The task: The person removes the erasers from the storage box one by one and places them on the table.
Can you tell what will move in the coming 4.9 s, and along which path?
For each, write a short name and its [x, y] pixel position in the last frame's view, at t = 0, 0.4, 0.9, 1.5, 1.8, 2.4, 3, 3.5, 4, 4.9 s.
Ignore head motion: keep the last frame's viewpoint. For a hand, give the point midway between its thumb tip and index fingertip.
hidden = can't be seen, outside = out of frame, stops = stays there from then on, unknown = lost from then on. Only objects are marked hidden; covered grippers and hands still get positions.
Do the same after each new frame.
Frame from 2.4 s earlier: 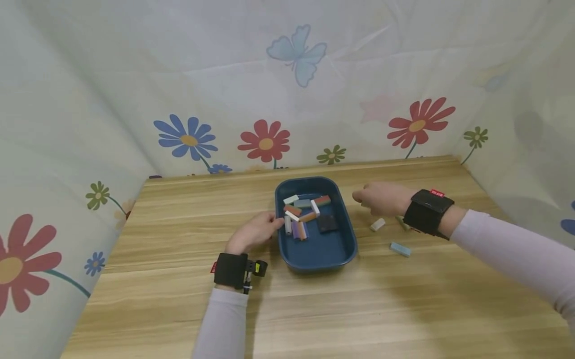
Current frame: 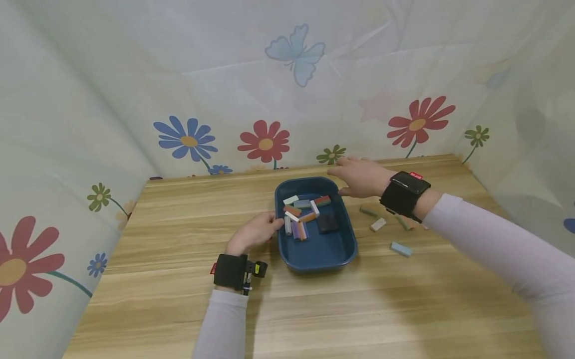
purple and green eraser: [296, 230] [296, 230] [295, 231] [317, 209] [329, 198] [354, 174] hidden hidden [387, 197] [387, 197]
right hand: [337, 185] [303, 207] [299, 230] [295, 222] [300, 216] [359, 182] [391, 198] [387, 199] [383, 189] [354, 202]

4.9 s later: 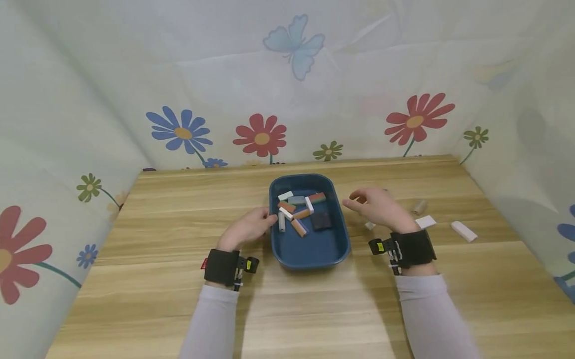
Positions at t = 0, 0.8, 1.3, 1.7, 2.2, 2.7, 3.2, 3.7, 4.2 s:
left hand: [281, 219] [279, 220] [279, 221] [279, 219] [279, 219] [279, 219] [278, 216] [311, 200] [328, 215]
right hand: [349, 200] [341, 204] [342, 211] stops

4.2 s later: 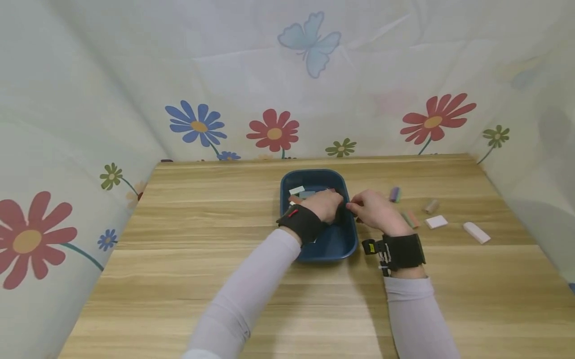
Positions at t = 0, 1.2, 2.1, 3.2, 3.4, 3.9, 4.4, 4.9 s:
left hand: [338, 212] [335, 212] [228, 211] [225, 216] [226, 215] [229, 206] [278, 199] [338, 205]

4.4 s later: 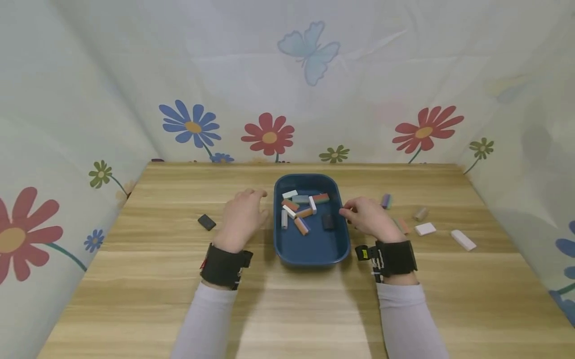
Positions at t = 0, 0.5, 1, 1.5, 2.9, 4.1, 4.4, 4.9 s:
black eraser: [327, 221] [327, 221] hidden hidden [281, 179] [240, 210] stops
left hand: [273, 202] [333, 209] [334, 218] [335, 221] [286, 182] [244, 212] [249, 204] [275, 193]

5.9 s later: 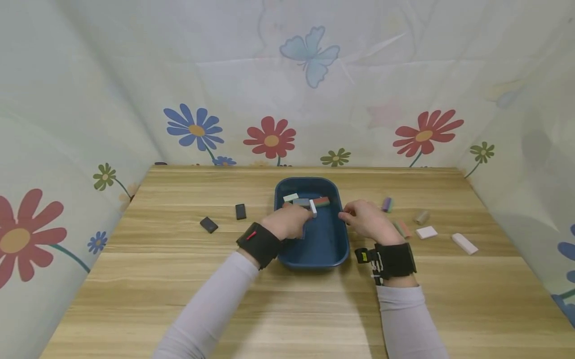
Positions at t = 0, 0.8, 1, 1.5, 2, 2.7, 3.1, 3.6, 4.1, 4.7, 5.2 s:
orange and purple striped eraser: hidden hidden hidden [301, 227] [256, 212] [223, 215] [230, 213] stops
left hand: [313, 224] [311, 229] [309, 231] [306, 227] [264, 213] [231, 215] [238, 208] [235, 209] [259, 198] [298, 215] [299, 217]

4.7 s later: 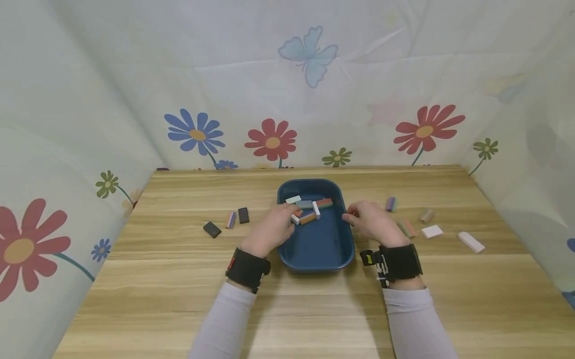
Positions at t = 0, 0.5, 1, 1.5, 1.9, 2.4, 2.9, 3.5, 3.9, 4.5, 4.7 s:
gray eraser: hidden hidden hidden hidden [291, 218] [222, 200] hidden hidden hidden hidden hidden
left hand: [301, 216] [302, 218] [303, 224] [302, 224] [301, 216] [239, 199] [192, 216] [189, 223] [191, 225] [190, 223] [192, 214]

